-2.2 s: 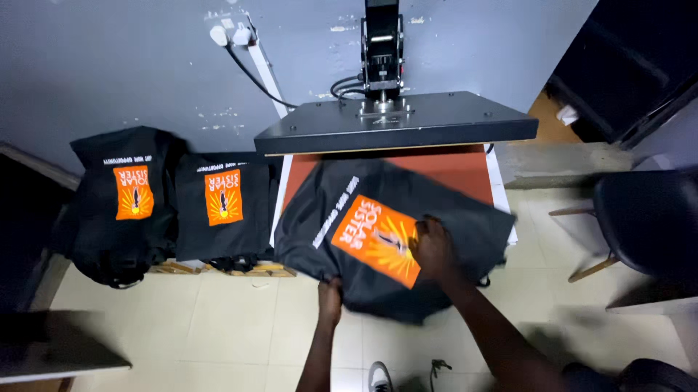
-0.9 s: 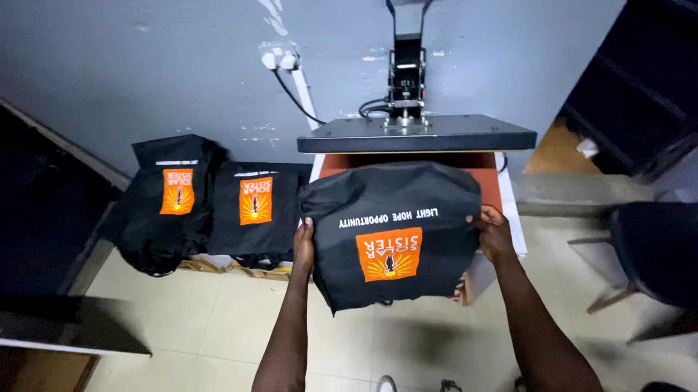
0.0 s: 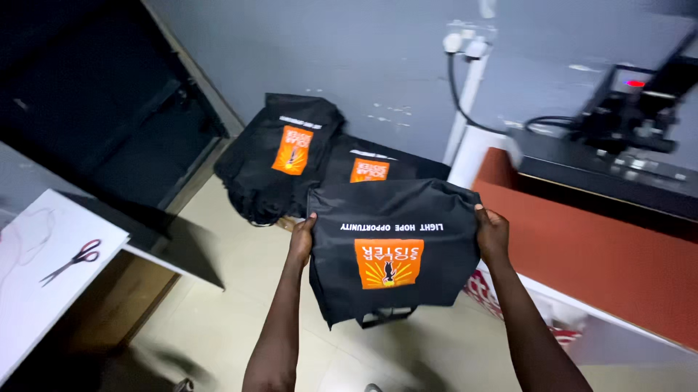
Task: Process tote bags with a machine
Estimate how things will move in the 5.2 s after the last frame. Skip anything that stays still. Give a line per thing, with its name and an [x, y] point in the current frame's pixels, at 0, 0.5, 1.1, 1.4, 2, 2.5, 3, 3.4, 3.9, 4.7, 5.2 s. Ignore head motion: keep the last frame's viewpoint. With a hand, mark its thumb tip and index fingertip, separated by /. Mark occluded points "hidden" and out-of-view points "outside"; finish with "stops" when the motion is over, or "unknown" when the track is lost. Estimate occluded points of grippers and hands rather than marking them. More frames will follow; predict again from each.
black tote bag with orange logo: [393, 250] [315, 203] [258, 159] [275, 142] [287, 138] [293, 138] stops
black tote bag with orange logo: [371, 167] [371, 167] [371, 167] [371, 167] [371, 167] [361, 175] [368, 192] [368, 187] [381, 172] [390, 182] [415, 264]
left hand: [316, 212]/[320, 223] [251, 169]/[255, 175] [206, 108]/[211, 115] [242, 98]/[241, 101] [274, 118]/[274, 103] [299, 125]/[299, 109] [341, 156]/[341, 157] [347, 149]/[338, 144] [352, 116]/[348, 116] [365, 120]/[371, 105] [435, 203]/[434, 204]
right hand: [478, 207]/[476, 223] [379, 165]/[377, 168] [332, 162]/[330, 162] [331, 140]/[331, 140] [311, 128]/[325, 115] [328, 142]/[340, 133] [378, 190]/[391, 187] [397, 172]/[403, 174] [419, 175]/[425, 178] [408, 167]/[422, 165] [429, 252]/[456, 242]

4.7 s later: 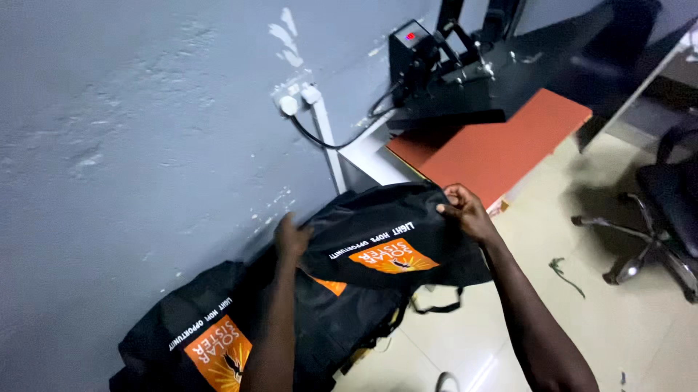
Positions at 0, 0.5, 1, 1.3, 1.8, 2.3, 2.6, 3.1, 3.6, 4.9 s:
black tote bag with orange logo: [390, 245] [484, 261] [483, 250] [505, 240] [499, 184] [504, 191] [509, 191] [503, 170] [501, 170] [506, 159]
left hand: [317, 232]/[298, 218] [482, 205]/[479, 207] [455, 183]/[452, 189] [454, 181]/[437, 188] [467, 173]/[456, 189] [503, 198]/[485, 214] [496, 197]/[499, 216] [474, 200]/[469, 204] [533, 201]/[522, 207] [514, 168]/[495, 172]
right hand: [438, 209]/[444, 195] [546, 231]/[541, 203] [604, 229]/[598, 224] [624, 172]/[617, 171] [572, 97]/[578, 87] [604, 99]/[611, 98] [602, 128]/[590, 126] [591, 93]/[591, 95] [586, 100]/[585, 104] [620, 113]/[612, 99]

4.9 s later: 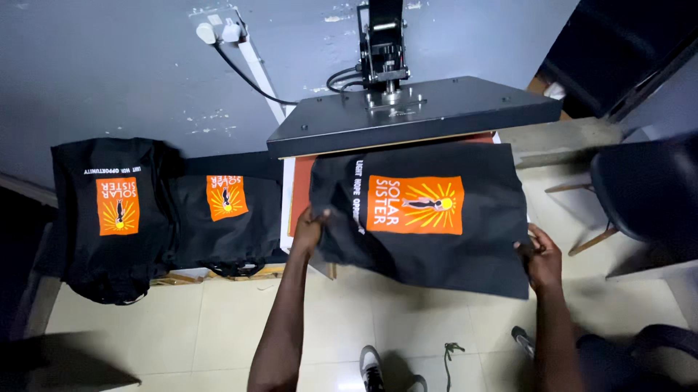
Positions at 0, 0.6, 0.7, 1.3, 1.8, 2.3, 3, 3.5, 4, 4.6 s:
black tote bag with orange logo: [417, 209] [405, 195] [404, 198] [430, 189] [405, 196] [415, 195] [397, 186] [404, 180] stops
left hand: [330, 211]/[325, 204] [318, 224]/[316, 214] [318, 227]/[314, 216] [348, 215]/[342, 203] [320, 220]/[312, 214] [329, 221]/[326, 211] [319, 214]/[297, 199] [310, 218]/[293, 191] [341, 249]/[328, 206] [334, 235]/[326, 206]
right hand: [515, 243]/[527, 222] [511, 205]/[512, 195] [496, 219]/[503, 220] [548, 208]/[556, 184] [517, 225]/[531, 208] [520, 236]/[521, 237] [500, 210]/[511, 206] [495, 211]/[504, 205] [452, 215]/[474, 197] [448, 212]/[482, 189]

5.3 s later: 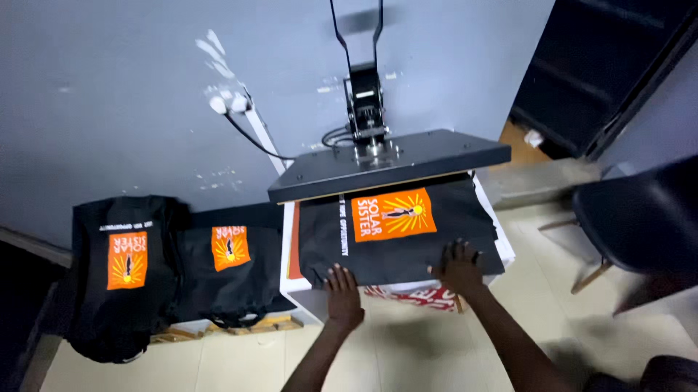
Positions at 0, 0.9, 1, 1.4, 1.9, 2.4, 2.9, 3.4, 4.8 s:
black tote bag with orange logo: [394, 222] [398, 261] stops
black heat press lid with lever handle: [378, 160] [378, 160] [378, 160] [380, 164] [381, 189] [380, 204] [380, 212] [382, 209] [376, 204]
left hand: [361, 307]/[347, 270] [347, 40]/outside [342, 10]/outside outside [372, 97]/[367, 92] [383, 216]/[378, 218] [384, 242]/[383, 235] [390, 245]/[381, 240] [382, 237]/[375, 234]
right hand: [429, 269]/[448, 244] [387, 51]/outside [381, 23]/outside outside [379, 112]/[376, 106] [382, 205]/[392, 204] [384, 248]/[388, 238] [386, 240]/[390, 240] [378, 231]/[378, 220]

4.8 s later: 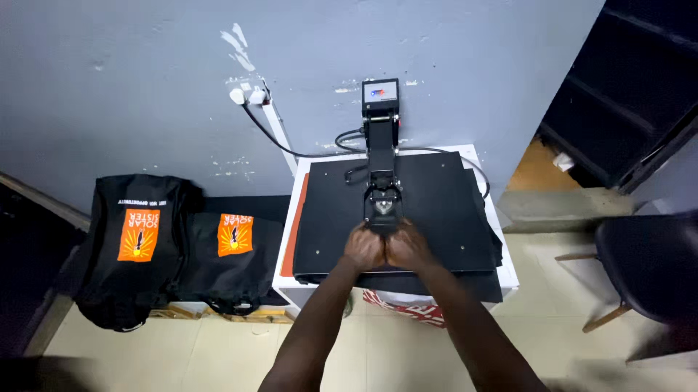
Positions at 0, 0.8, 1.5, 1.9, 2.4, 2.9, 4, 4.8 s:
black heat press lid with lever handle: [388, 212] [385, 217] [387, 216] [387, 221] [388, 226] [388, 219] [373, 168] [378, 167]
left hand: [387, 250]/[380, 247] [387, 261]/[378, 254] [379, 260]/[386, 246] [379, 206]/[368, 212] [380, 193]/[377, 210] [377, 184]/[372, 200] outside [359, 28]/outside
right hand: [385, 243]/[386, 232] [380, 259]/[384, 256] [378, 259]/[380, 251] [385, 209]/[400, 198] [383, 193]/[390, 213] [375, 182]/[393, 191] [376, 1]/outside [377, 24]/outside

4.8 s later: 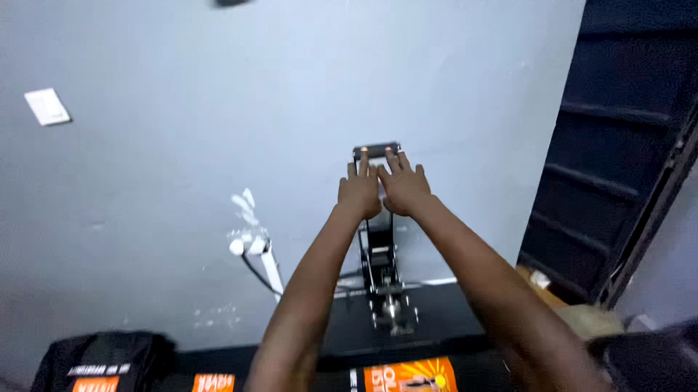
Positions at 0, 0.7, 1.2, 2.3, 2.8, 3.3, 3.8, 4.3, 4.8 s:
black tote bag with orange logo: [409, 377] outside outside outside outside outside outside outside outside
left hand: [374, 204]/[372, 165] outside outside outside outside outside outside outside outside
right hand: [389, 201]/[380, 166] outside outside outside outside outside outside outside outside

